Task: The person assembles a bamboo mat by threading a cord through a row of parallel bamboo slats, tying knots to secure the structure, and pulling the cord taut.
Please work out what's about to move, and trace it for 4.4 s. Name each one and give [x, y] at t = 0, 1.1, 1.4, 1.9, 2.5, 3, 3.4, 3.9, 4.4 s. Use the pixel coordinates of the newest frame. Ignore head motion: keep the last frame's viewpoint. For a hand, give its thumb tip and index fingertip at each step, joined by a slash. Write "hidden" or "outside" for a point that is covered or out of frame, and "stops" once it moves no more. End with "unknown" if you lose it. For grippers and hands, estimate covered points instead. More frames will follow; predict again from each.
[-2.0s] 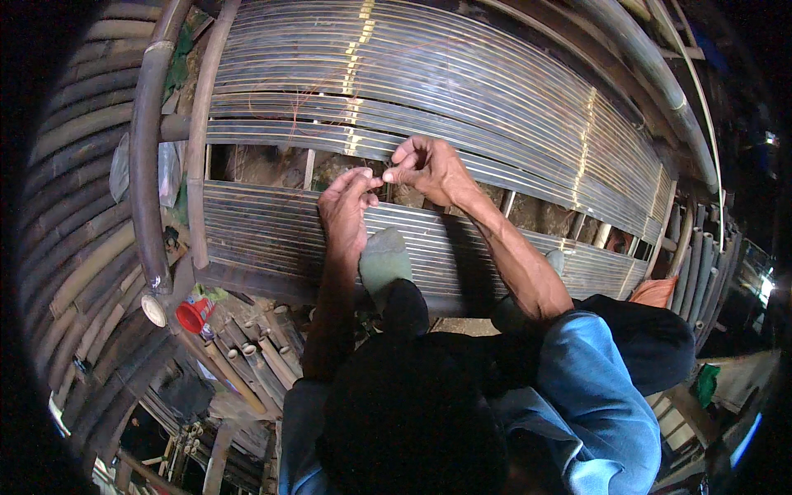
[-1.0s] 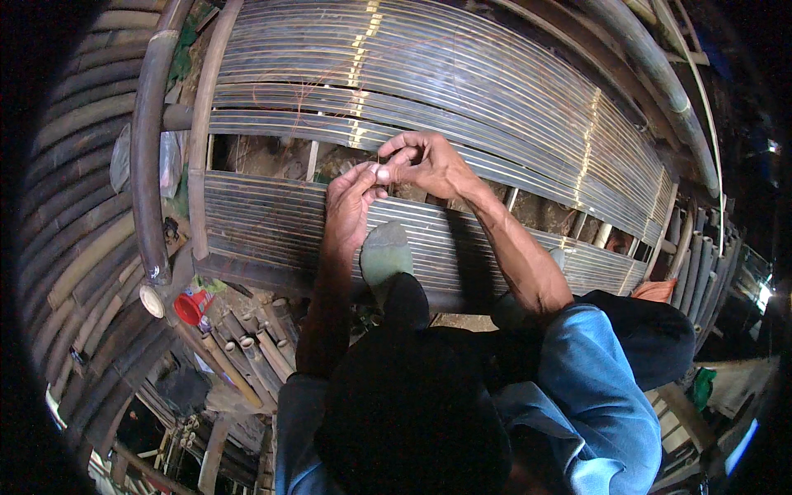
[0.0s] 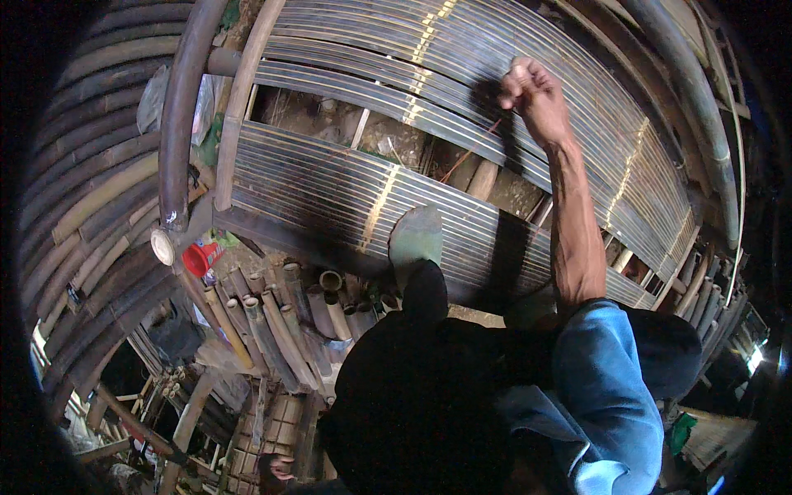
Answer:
thin reddish cord: [460, 161] [319, 174] [320, 184] [326, 174] [460, 125] [491, 116] [514, 113] [388, 110] [376, 126]
left hand: [213, 372]/[212, 370] [302, 213]/[308, 211] [301, 216]/[310, 222] [305, 196]/[310, 184] [390, 174]/[389, 173] [368, 194]/[367, 194] [374, 197]/[377, 187] [359, 119]/[377, 113] [354, 129]/[373, 126]
right hand: [507, 67]/[501, 76] [335, 158]/[334, 149] [348, 156]/[344, 148] [341, 161]/[342, 164] [508, 83]/[501, 74] [536, 80]/[528, 74] [551, 76]/[543, 66] [404, 120]/[416, 115] [386, 135]/[397, 129]

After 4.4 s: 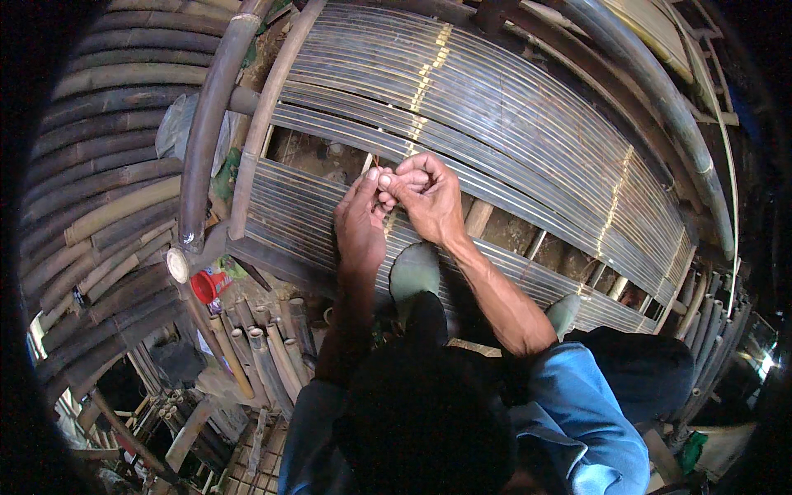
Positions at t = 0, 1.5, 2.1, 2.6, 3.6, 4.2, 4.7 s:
thin reddish cord: [379, 171] [375, 192] [373, 185] [373, 190] [377, 191] [379, 200] [375, 207]
left hand: [359, 173]/[376, 170] [367, 194]/[370, 181] [371, 193]/[359, 167] [372, 196]/[359, 173] [367, 198]/[369, 187] [371, 205]/[373, 195] [369, 209]/[368, 201]
right hand: [387, 179]/[397, 173] [385, 199]/[395, 198] [393, 173]/[403, 166] [379, 190]/[377, 190] [385, 185]/[408, 179] [384, 194]/[409, 186] [383, 204]/[401, 194]

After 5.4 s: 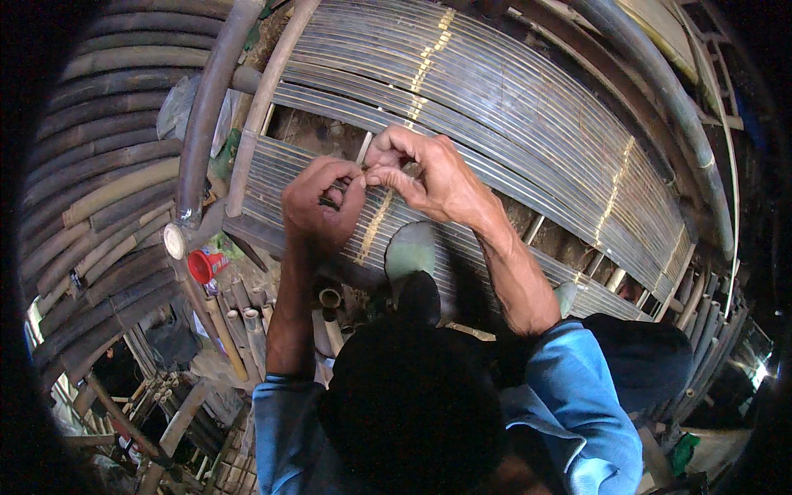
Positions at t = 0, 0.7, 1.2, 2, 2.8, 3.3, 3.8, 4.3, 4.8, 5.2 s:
thin reddish cord: [365, 174] [378, 128] outside hidden [566, 31] [454, 51] [441, 72] [428, 75] [393, 75] [390, 82]
left hand: [359, 180]/[357, 173] [386, 167]/[367, 131] outside unknown
right hand: [380, 171]/[381, 161] [398, 124]/[390, 113] outside unknown

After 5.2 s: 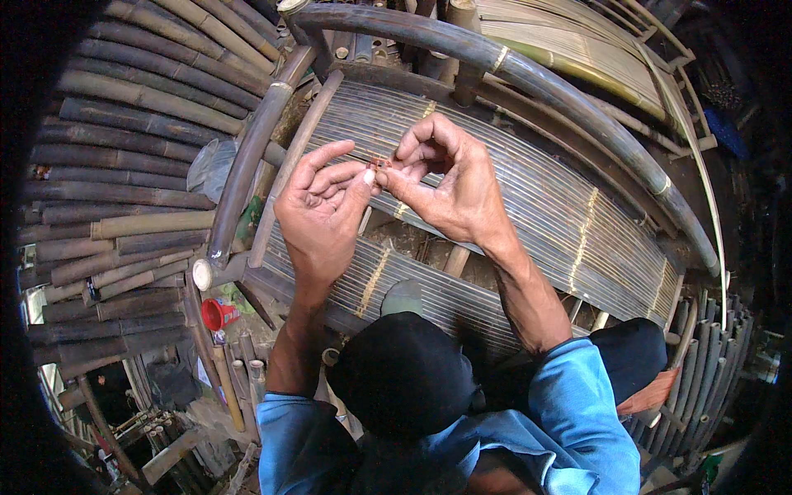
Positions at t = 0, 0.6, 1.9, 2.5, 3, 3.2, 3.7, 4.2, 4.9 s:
thin reddish cord: [377, 163] [379, 154] [378, 155] [329, 183] [289, 252] [253, 282] hidden hidden hidden
left hand: [368, 176]/[349, 142] [377, 200]/[371, 160] [401, 212]/[361, 146] [244, 147]/[279, 212] [137, 252]/[164, 302] [133, 321]/[128, 322] [378, 241]/[372, 239] [432, 256]/[430, 252] [355, 212]/[352, 195]
right hand: [388, 166]/[392, 159] [392, 164]/[391, 154] [392, 159]/[381, 153] [391, 172]/[385, 168] [359, 237]/[342, 196] [410, 167]/[408, 147] [469, 217]/[467, 213] [581, 282]/[581, 273] [491, 276]/[490, 263]

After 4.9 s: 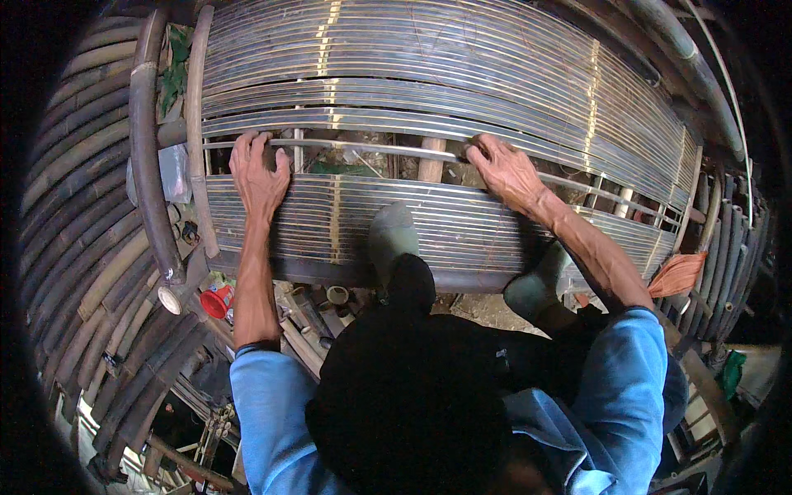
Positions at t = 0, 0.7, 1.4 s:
long narrow bamboo slat: [432, 153] [429, 177] [411, 179]
left hand: [279, 151]/[267, 134] [272, 164]/[262, 165] [281, 205]/[268, 198]
right hand: [478, 169]/[472, 153] [479, 181]/[493, 180] [432, 171]/[432, 159]

